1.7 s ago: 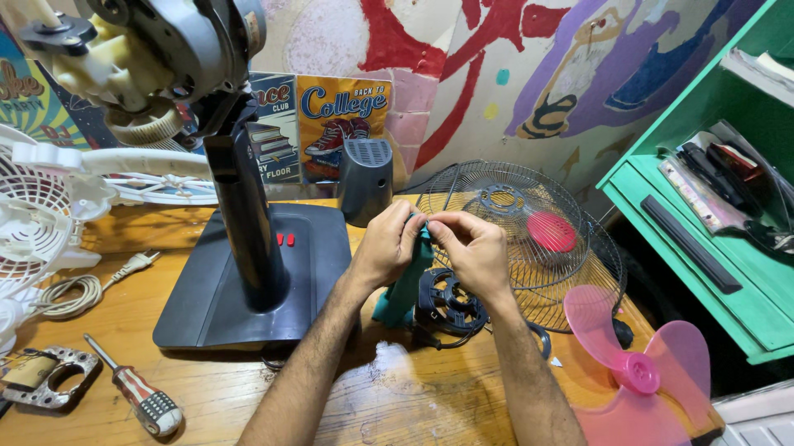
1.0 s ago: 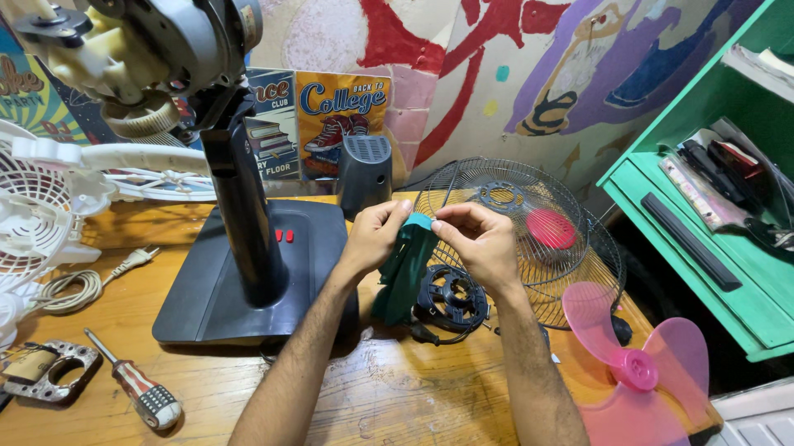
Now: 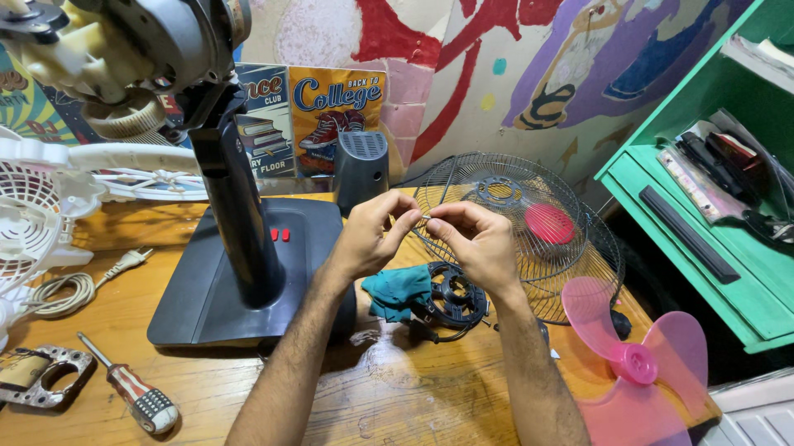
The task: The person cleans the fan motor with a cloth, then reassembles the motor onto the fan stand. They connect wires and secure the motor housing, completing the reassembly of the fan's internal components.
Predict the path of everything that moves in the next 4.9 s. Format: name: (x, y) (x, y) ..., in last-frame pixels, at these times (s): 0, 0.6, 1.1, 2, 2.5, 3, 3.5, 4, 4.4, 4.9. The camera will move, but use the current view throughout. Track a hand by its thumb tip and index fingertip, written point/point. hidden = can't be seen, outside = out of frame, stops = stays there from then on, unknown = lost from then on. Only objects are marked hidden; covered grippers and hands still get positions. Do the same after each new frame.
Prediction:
small metal screw: (424, 218) (435, 210) (426, 217) (437, 208) (417, 155) (401, 88) outside outside hidden hidden
silver fan motor: (146, 41) (146, 41) (146, 41) (146, 41) (146, 41) (146, 41) (146, 41) (146, 41) (146, 41) (128, 51)
left hand: (417, 214)/(412, 212) (424, 213)/(424, 200) (418, 206)/(410, 223) (427, 205)/(434, 200) (407, 156)/(410, 148) (392, 101)/(393, 95) outside outside outside outside
right hand: (432, 223)/(431, 214) (444, 215)/(443, 204) (436, 222)/(436, 209) (449, 223)/(447, 206) (426, 174)/(422, 157) (406, 104)/(399, 63) outside outside outside outside

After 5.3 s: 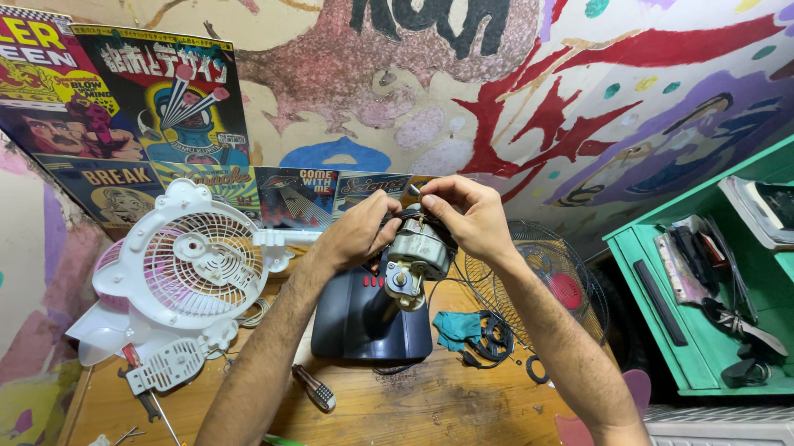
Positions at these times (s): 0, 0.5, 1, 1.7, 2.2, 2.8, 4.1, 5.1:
small metal screw: hidden hidden hidden hidden (363, 206) (367, 228) (412, 232) (420, 226)
left hand: (398, 224)/(396, 210) (397, 214)/(396, 207) (396, 220)/(397, 210) (391, 228)/(388, 208) (350, 215)/(357, 209) (347, 240)/(356, 228) (403, 246)/(402, 230) (412, 236)/(408, 222)
right hand: (428, 201)/(424, 192) (428, 202)/(424, 193) (425, 207)/(423, 195) (402, 221)/(397, 212) (408, 236)/(398, 216) (378, 285)/(366, 277) (435, 196)/(432, 190) (429, 198)/(427, 192)

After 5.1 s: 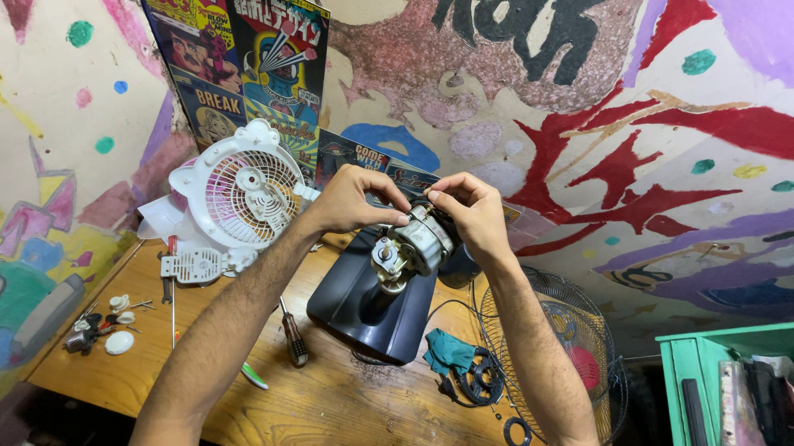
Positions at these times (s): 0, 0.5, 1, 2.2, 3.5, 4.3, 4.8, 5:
silver fan motor: (419, 240) (419, 238) (419, 242) (420, 241) (417, 235) (432, 237) (448, 224) (448, 223)
left hand: (401, 222)/(403, 209) (407, 217)/(413, 205) (407, 222)/(412, 209) (410, 213)/(403, 228) (408, 213)/(434, 194) (413, 214)/(414, 193) (485, 248)/(445, 183) (475, 246)/(451, 184)
right hand: (433, 195)/(434, 189) (436, 193)/(438, 189) (438, 196)/(439, 194) (440, 194)/(443, 191) (450, 193)/(451, 190) (455, 193)/(455, 187) (468, 192)/(468, 187) (471, 194)/(472, 188)

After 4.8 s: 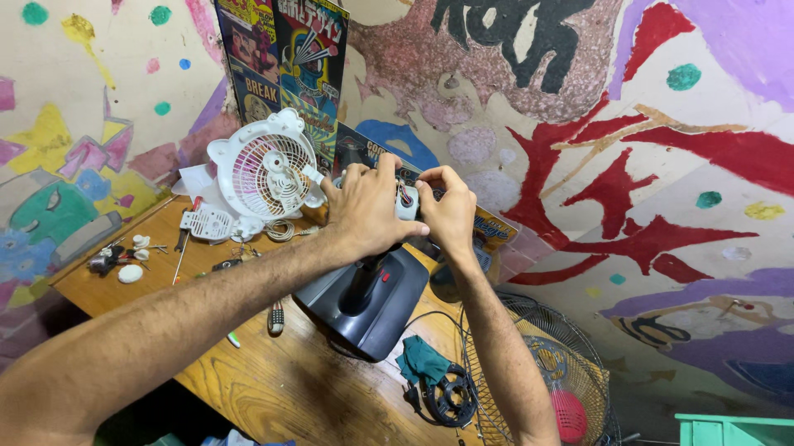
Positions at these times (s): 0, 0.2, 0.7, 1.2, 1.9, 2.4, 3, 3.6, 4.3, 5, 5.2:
left hand: (422, 235)/(394, 165) (414, 232)/(398, 166) (405, 238)/(423, 186) (406, 235)/(419, 176) (407, 236)/(419, 185) (408, 239)/(415, 185) (409, 243)/(417, 189) (409, 241)/(416, 185) stops
right hand: (422, 182)/(425, 178) (426, 185)/(430, 180) (430, 197)/(424, 185) (419, 190)/(411, 181) (418, 183)/(409, 171) (423, 190)/(421, 181) (420, 194)/(426, 185) (418, 188)/(432, 178) stops

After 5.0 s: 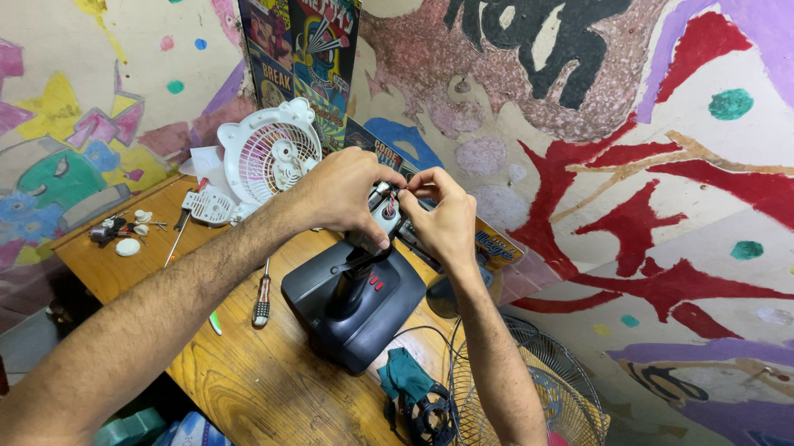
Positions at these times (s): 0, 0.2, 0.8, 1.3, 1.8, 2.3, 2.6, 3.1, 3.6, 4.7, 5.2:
right hand: (403, 193)/(414, 186) (405, 193)/(413, 187) (405, 197)/(407, 190) (401, 195)/(417, 193) (400, 196)/(415, 191) (399, 196)/(398, 193) (402, 196)/(399, 196) (400, 197)/(401, 195) (403, 198)/(401, 197) (403, 196)/(401, 192) (404, 193)/(403, 189)

